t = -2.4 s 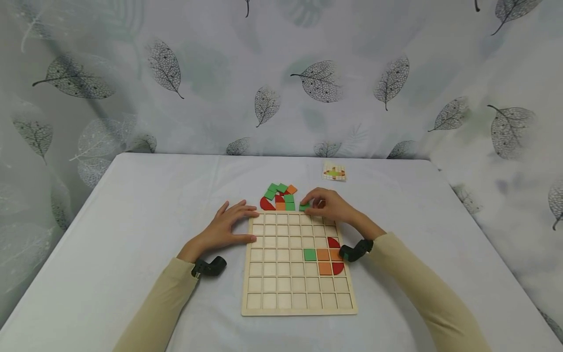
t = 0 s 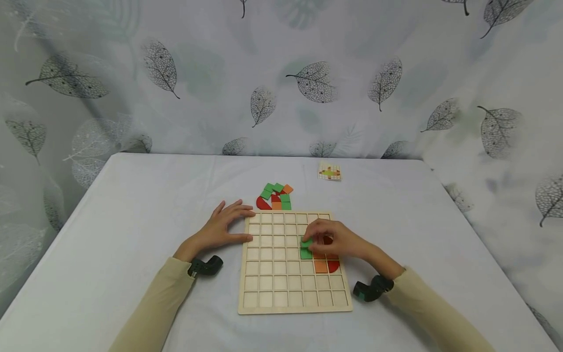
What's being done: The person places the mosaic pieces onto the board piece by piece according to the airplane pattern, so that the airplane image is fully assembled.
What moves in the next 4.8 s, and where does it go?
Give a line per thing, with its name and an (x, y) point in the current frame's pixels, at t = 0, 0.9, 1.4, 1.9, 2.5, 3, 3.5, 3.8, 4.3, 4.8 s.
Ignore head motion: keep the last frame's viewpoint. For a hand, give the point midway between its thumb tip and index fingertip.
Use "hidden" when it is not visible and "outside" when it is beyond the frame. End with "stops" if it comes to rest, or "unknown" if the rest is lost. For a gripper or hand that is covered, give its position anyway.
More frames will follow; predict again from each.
green square tile: (306, 243) (309, 266) stops
right hand: (310, 246) (313, 268) (311, 272) (309, 271) (304, 256) (299, 247) (295, 235) (294, 229) (293, 213) (292, 202)

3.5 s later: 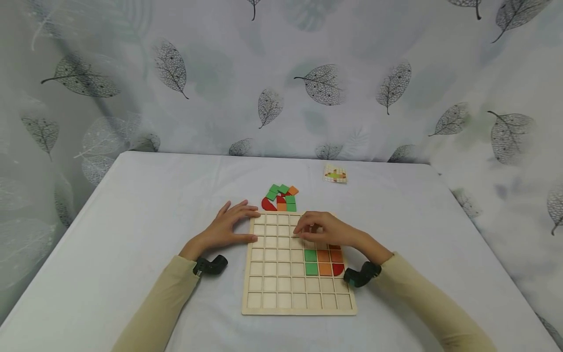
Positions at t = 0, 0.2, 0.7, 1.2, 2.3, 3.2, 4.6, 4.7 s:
green square tile: (290, 199) (290, 199) (290, 199) (290, 199) (290, 201) (294, 200) (300, 207) (300, 209)
right hand: (301, 237) (300, 231) (298, 215) (298, 203) (295, 200) (298, 201) (305, 209) (305, 211)

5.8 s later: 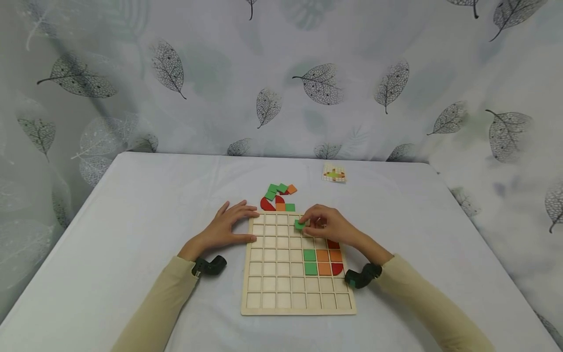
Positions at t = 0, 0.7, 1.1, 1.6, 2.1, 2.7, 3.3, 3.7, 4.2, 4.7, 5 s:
green square tile: (300, 225) (301, 239) (299, 249) (298, 255) stops
right hand: (305, 227) (306, 241) (304, 252) (302, 258) (299, 257) (300, 243) (298, 231) (299, 219) (299, 210) (295, 208) (294, 208)

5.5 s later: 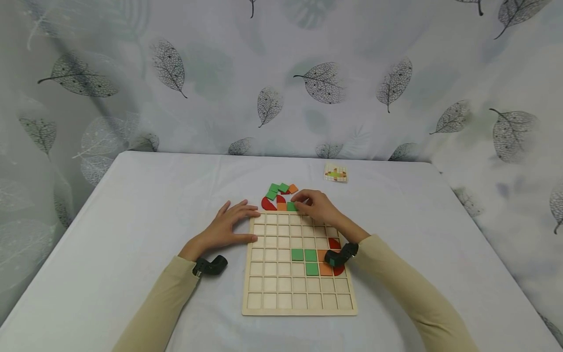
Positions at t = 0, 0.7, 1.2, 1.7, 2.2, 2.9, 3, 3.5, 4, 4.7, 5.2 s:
green square tile: (292, 206) (294, 206) (297, 210) (299, 217) (300, 228) (303, 235) (303, 237) (303, 243) (301, 251) (298, 265) (298, 269)
right hand: (296, 203) (298, 200) (301, 206) (303, 213) (303, 222) (307, 229) (307, 231) (307, 239) (307, 248) (301, 261) (301, 268)

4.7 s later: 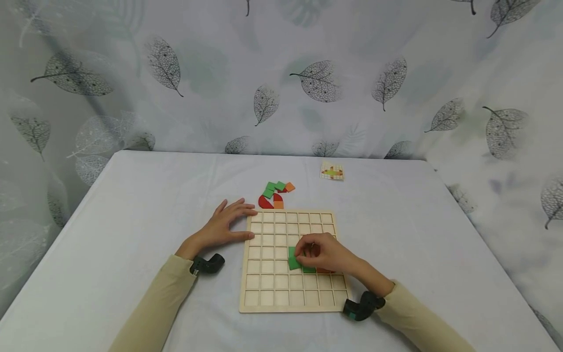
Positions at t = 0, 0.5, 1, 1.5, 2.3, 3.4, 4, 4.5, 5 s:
right hand: (298, 259) (298, 266) (298, 266) (297, 259) (290, 230) (283, 208) stops

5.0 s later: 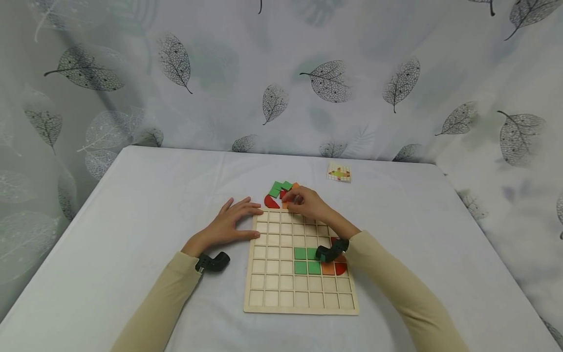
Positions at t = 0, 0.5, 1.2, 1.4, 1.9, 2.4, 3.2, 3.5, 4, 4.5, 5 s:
orange square tile: (286, 205) (288, 204) (289, 204) (289, 205) (290, 212) (292, 219) (298, 229) (299, 232) (300, 238) stops
right hand: (288, 204) (289, 204) (291, 200) (291, 200) (293, 207) (294, 214) (301, 224) (302, 229) (302, 236) (301, 238) (297, 227)

